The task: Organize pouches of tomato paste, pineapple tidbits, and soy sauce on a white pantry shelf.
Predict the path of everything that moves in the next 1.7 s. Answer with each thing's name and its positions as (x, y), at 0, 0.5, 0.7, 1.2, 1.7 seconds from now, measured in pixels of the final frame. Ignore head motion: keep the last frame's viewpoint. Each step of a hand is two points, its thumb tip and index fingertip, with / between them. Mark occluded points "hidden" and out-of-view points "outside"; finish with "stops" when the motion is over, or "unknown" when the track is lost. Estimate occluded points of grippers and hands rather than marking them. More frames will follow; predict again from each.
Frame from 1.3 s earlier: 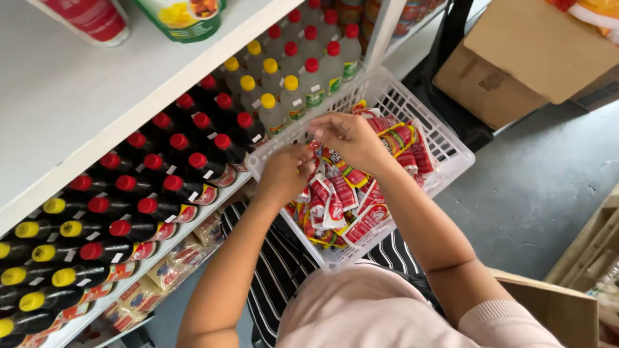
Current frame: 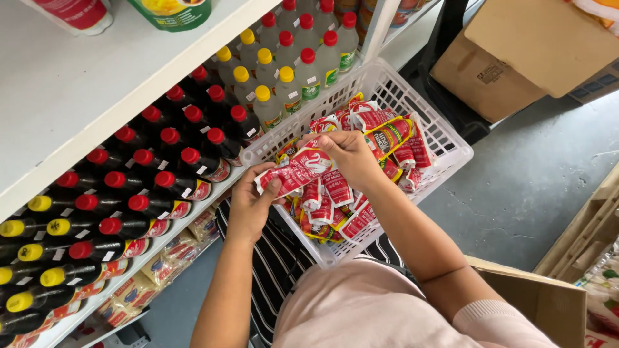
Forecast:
left hand: (279, 179)/(275, 166) (275, 176)/(277, 171) (283, 182)/(280, 168) (277, 166)/(280, 166) (270, 168)/(272, 175)
right hand: (319, 139)/(305, 143) (322, 117)/(313, 134) (298, 147)/(302, 154) (300, 138)/(295, 150) (292, 138)/(290, 149)

